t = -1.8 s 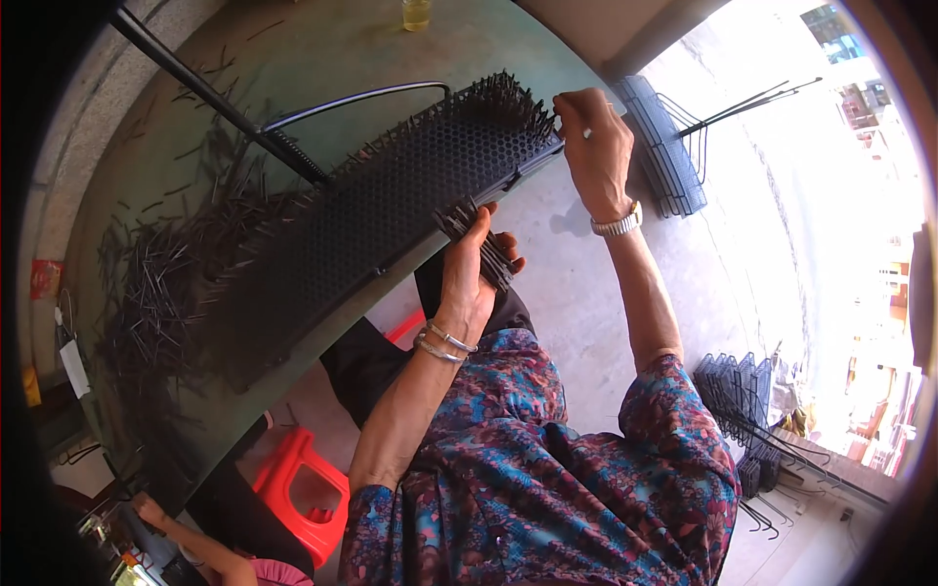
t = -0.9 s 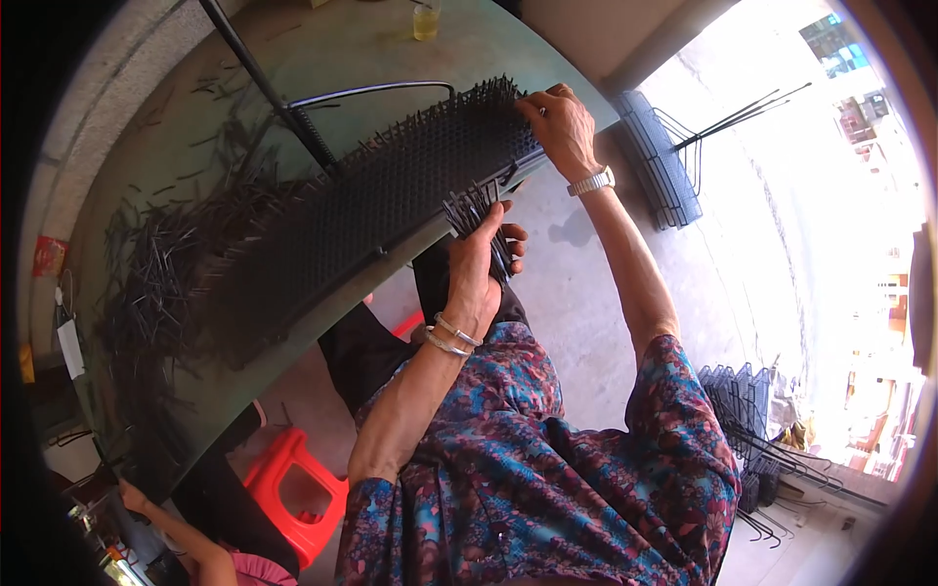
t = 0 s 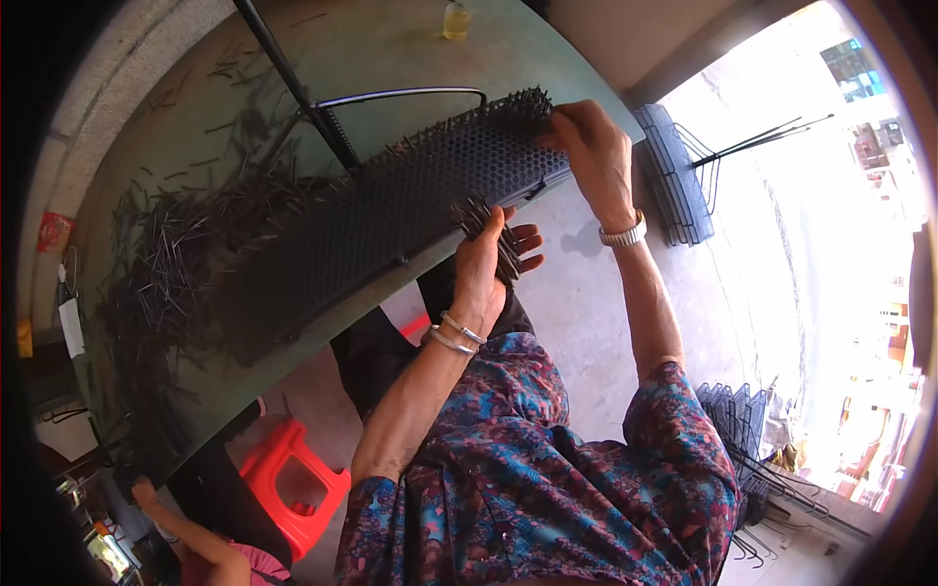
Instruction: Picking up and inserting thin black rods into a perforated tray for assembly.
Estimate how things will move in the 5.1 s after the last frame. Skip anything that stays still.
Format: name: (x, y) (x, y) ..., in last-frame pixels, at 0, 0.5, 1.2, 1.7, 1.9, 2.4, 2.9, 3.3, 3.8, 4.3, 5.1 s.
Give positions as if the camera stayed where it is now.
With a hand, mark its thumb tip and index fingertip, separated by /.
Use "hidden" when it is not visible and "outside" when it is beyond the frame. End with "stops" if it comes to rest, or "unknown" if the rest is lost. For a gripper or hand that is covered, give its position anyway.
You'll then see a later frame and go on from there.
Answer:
left hand: (499, 208)/(512, 212) (501, 215)/(513, 217) (501, 218)/(510, 223) (504, 222)/(514, 226) (504, 223)/(513, 227) (503, 223)/(512, 228) (503, 224)/(512, 228) (506, 223)/(515, 227) (503, 223)/(510, 227) (497, 213)/(508, 215) (527, 219)/(531, 219)
right hand: (556, 122)/(554, 121) (540, 103)/(542, 101) (538, 95)/(532, 91) (537, 97)/(531, 95) (537, 98)/(532, 95) (535, 95)/(531, 94) (527, 90)/(524, 89) (520, 91)/(518, 85) (507, 101)/(503, 91) (511, 148)/(509, 135) (523, 192)/(518, 192)

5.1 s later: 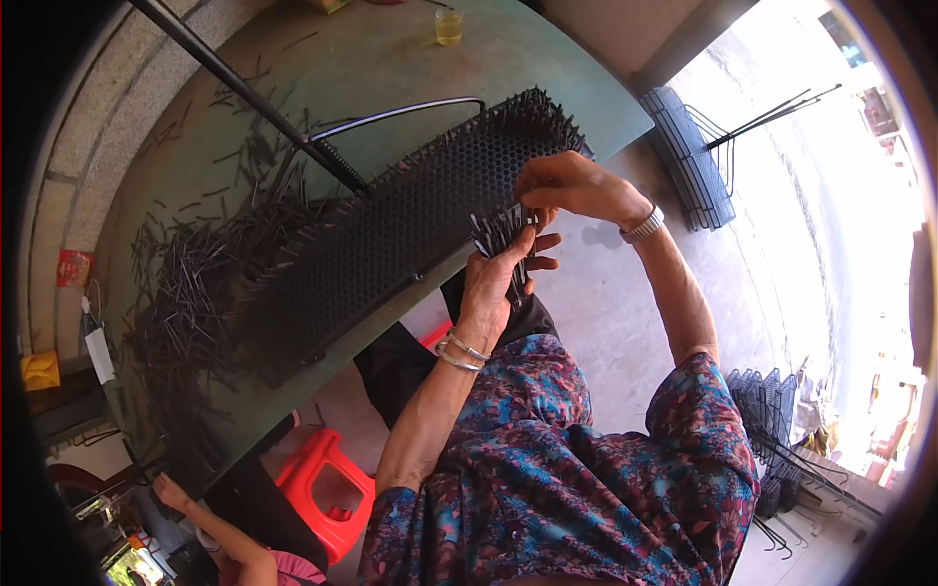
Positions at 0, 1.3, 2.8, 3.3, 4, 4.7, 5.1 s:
left hand: (534, 225)/(539, 224) (511, 220)/(527, 216) (516, 219)/(526, 219) (520, 216)/(528, 216) (522, 213)/(527, 214) (533, 224)/(535, 220) (535, 219)/(540, 220)
right hand: (528, 198)/(524, 197) (551, 103)/(554, 97) (527, 107)/(524, 97) (523, 110)/(519, 98) (526, 119)/(528, 104) (525, 204)/(527, 206) (536, 202)/(536, 205)

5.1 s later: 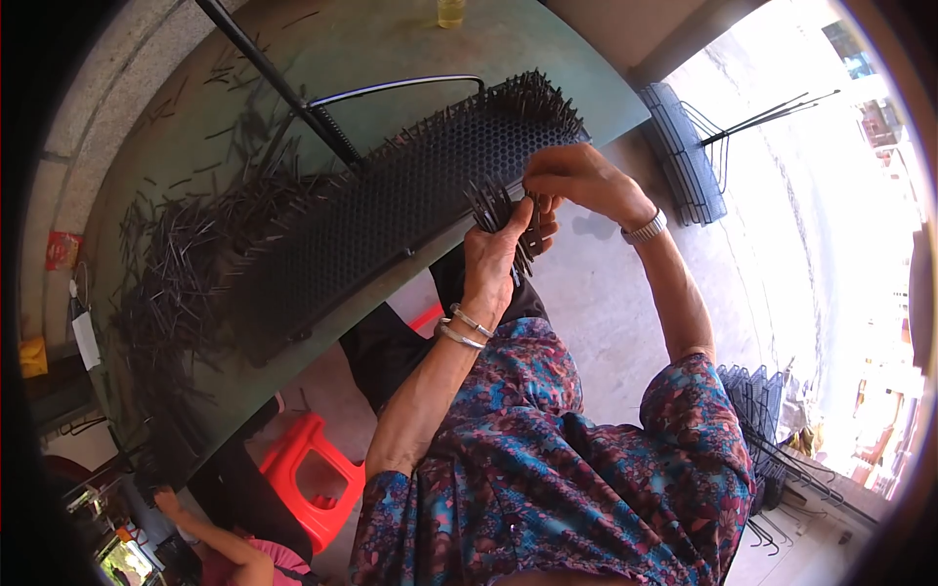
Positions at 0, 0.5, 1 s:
left hand: (530, 199)/(535, 201) (516, 198)/(529, 203) (511, 199)/(524, 201)
right hand: (533, 182)/(531, 186) (574, 96)/(576, 95) (572, 98)/(572, 95)

